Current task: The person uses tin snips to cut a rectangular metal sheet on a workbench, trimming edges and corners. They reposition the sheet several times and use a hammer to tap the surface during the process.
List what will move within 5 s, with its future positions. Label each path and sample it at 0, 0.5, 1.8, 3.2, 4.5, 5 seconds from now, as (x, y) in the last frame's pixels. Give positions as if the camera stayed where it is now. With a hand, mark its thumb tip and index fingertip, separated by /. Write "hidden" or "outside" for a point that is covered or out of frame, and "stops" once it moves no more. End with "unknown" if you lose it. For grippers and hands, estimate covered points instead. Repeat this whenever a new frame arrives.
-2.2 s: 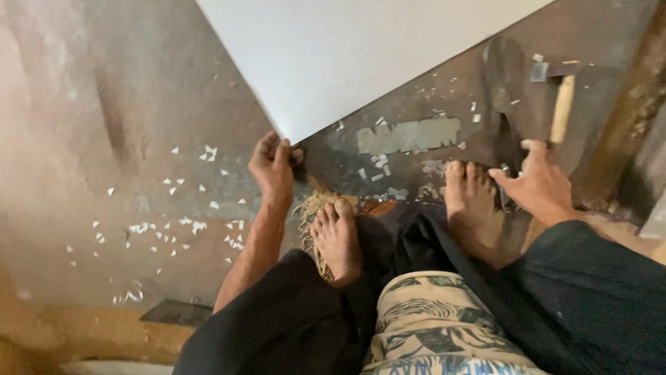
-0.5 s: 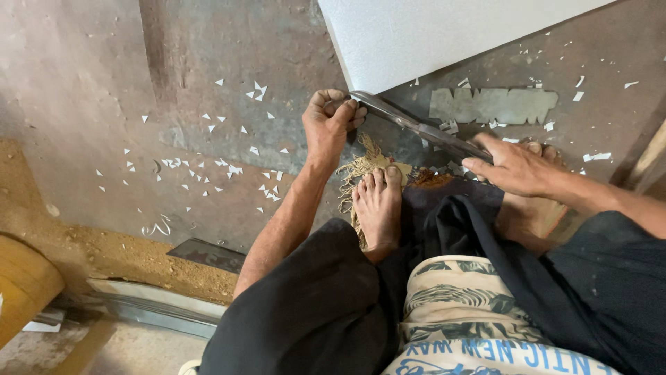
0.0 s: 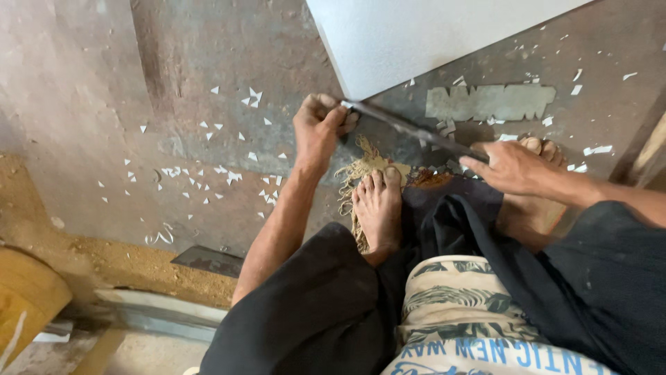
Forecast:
long-handled tin snips: (421, 134) (459, 159) (470, 157) stops
wooden-handled hammer: (650, 151) (650, 151) outside hidden hidden outside
rectangular galvanized metal sheet: (416, 33) outside outside stops
left hand: (340, 106)/(333, 104) (341, 100)/(332, 78) unknown
right hand: (468, 166)/(480, 171) (519, 174)/(531, 160) (625, 99)/(649, 88) (621, 27)/outside outside outside

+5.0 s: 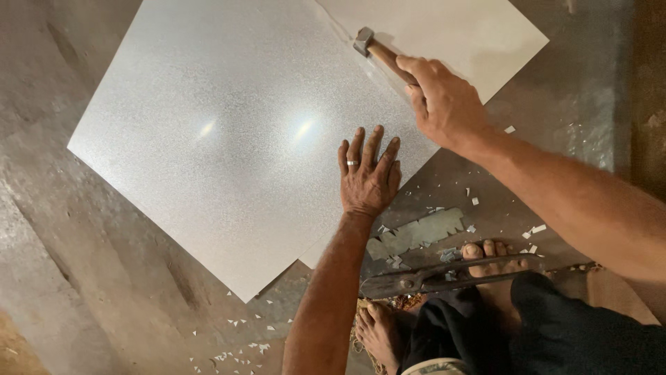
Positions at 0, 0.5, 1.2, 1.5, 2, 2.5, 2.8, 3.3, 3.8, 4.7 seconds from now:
wooden-handled hammer: (399, 68) (361, 28) outside (412, 59) (455, 109) (555, 181) (554, 180) (578, 160) (588, 146) (589, 179)
rectangular galvanized metal sheet: (239, 130) (239, 130) (239, 130) (239, 130) (239, 130) (239, 130) (250, 127) (155, 113) outside (318, 86)
left hand: (396, 164)/(397, 140) (395, 164)/(395, 140) (394, 164)/(394, 140) (394, 165)/(395, 142) (393, 167)/(393, 143) (409, 159)/(426, 121) (402, 162)/(425, 128) (191, 121)/(159, 82) outside (302, 270)/(287, 260)
right hand: (411, 85)/(404, 58) (372, 39)/(366, 11) (352, 20)/outside (418, 74)/(413, 51) (458, 128)/(452, 104) (558, 183)/(567, 161) (540, 187)/(557, 161) (570, 171)/(594, 152) (557, 134)/(571, 112) (524, 56)/(546, 16)

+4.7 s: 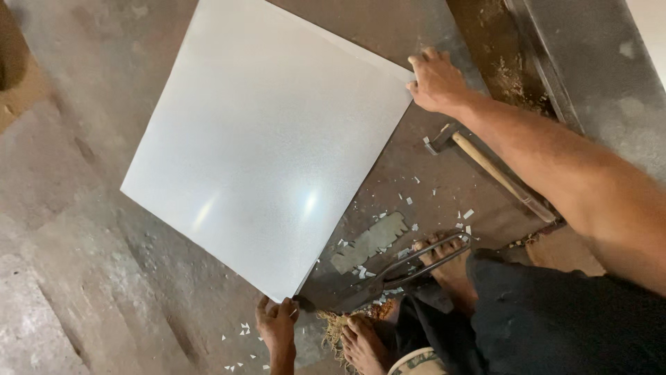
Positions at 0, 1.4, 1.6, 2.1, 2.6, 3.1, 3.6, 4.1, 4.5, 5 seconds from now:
rectangular galvanized metal sheet: (268, 141) (253, 169) (245, 170) (251, 213) (280, 259) (281, 257) (263, 236) (258, 215) (263, 210) (259, 201)
left hand: (287, 301)/(275, 296) (254, 321)/(232, 314) (256, 326)/(240, 319) (258, 326)/(237, 319) (261, 327)/(235, 318) (258, 326)/(236, 318) (239, 334)/(223, 327) (251, 326)/(250, 304) (384, 252)/(374, 227) (364, 251)/(352, 227)
right hand: (410, 89)/(416, 61) (401, 146)/(398, 141) (408, 151)/(401, 142) (410, 154)/(407, 150) (408, 175)/(407, 174) (417, 165)/(417, 166) (409, 187)/(404, 176) (403, 189)/(398, 176) stops

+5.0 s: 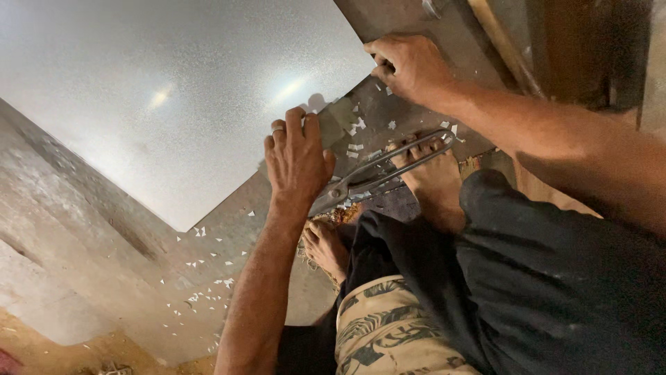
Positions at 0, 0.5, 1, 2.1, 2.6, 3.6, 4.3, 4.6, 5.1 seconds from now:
long-handled tin snips: (369, 175) (369, 175) (369, 175) (369, 175) (369, 175) (381, 175) (448, 82) (418, 71) (408, 74)
rectangular galvanized metal sheet: (177, 78) (177, 82) (182, 79) (187, 78) (178, 80) (154, 94) (180, 85) stops
notched grey metal template: (317, 130) (311, 140) (314, 98) (326, 85) (319, 88) (289, 73) (306, 55) stops
left hand: (325, 149)/(310, 119) (323, 149)/(334, 131) (305, 95)/(306, 84) (345, 104)/(339, 69) (347, 91)/(364, 92) (307, 71)/(321, 69) (331, 49)/(344, 46) stops
right hand: (373, 71)/(367, 49) (374, 72)/(369, 51) (372, 72)/(368, 50) (376, 77)/(373, 51) (368, 68)/(373, 50) (414, 171)/(421, 155) (484, 165)/(480, 153) (457, 157)/(450, 150) (437, 152)/(427, 119)

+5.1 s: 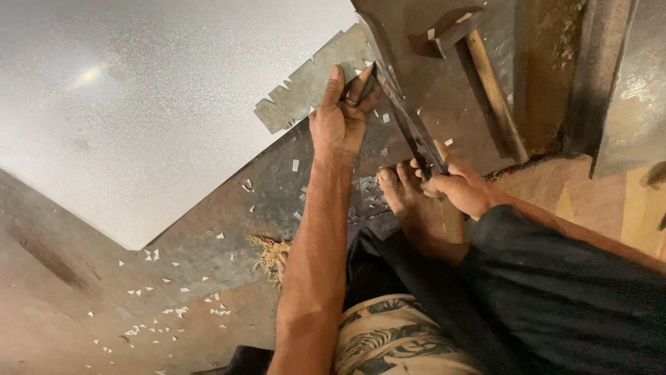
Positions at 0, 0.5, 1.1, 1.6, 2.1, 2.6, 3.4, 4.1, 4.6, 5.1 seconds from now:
long-handled tin snips: (402, 106) (401, 106) (404, 110) (400, 119) (394, 113) (388, 122) (382, 127) (375, 126) stops
rectangular galvanized metal sheet: (156, 89) (149, 91) (151, 84) (149, 98) (144, 99) (147, 106) (146, 108) (148, 105) (151, 110) (146, 109)
notched grey metal template: (314, 79) (314, 78) (315, 78) (312, 79) (313, 80) (313, 77) (312, 78) (314, 61) stops
left hand: (333, 75)/(343, 74) (334, 76)/(345, 74) (333, 75)/(343, 72) (334, 74)/(344, 71) (336, 73)/(342, 75) (336, 71)/(345, 76) (337, 70)/(341, 76) (300, 85)/(313, 79) (302, 86)/(317, 79) (275, 109)/(286, 103)
right hand: (426, 185)/(415, 151) (418, 169)/(411, 167) (421, 184)/(413, 172) (431, 190)/(407, 158) (413, 176)/(405, 159) (423, 195)/(406, 171) (398, 185)/(389, 169) (416, 188)/(394, 162) (406, 182)/(389, 162) (409, 186)/(389, 155)

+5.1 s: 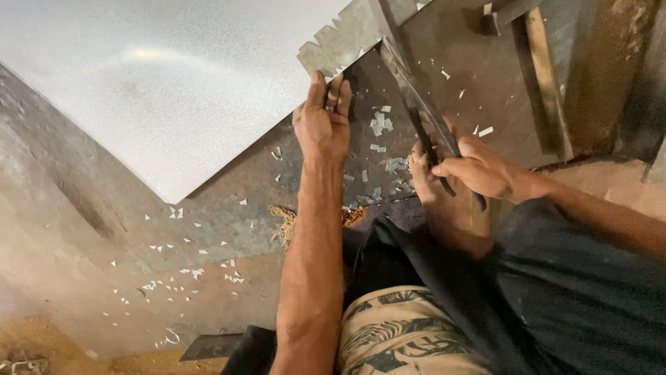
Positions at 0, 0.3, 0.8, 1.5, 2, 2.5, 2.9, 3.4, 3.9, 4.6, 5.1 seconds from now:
long-handled tin snips: (414, 92) (403, 107) (396, 97) (401, 87) (400, 87) (404, 91) (401, 90) (413, 103) (433, 88) (528, 85) (437, 77)
rectangular galvanized metal sheet: (187, 63) (186, 67) (189, 71) (194, 56) (197, 56) (196, 85) (192, 105) (199, 87) (201, 59) (215, 35) (212, 27)
notched grey metal template: (358, 26) (363, 17) (364, 20) outside outside (362, 37) (351, 50) (357, 34) (361, 20) (367, 3) outside
left hand: (312, 77)/(323, 73) (327, 65)/(336, 58) (330, 65)/(338, 62) (342, 35)/(369, 38) (344, 31)/(368, 31) (319, 86)/(336, 85) (319, 88)/(336, 83) (323, 77)/(341, 71) (326, 72)/(341, 64) (362, 33)/(379, 25) (374, 18)/(395, 16)
right hand: (441, 170)/(423, 136) (438, 177)/(416, 161) (427, 163)/(417, 157) (417, 160)/(407, 131) (410, 162)/(399, 147) (473, 141)/(477, 117) (468, 138)/(450, 104) (456, 168)/(440, 128) (457, 161)/(438, 108) (521, 168)/(521, 118) (444, 165)/(430, 142)

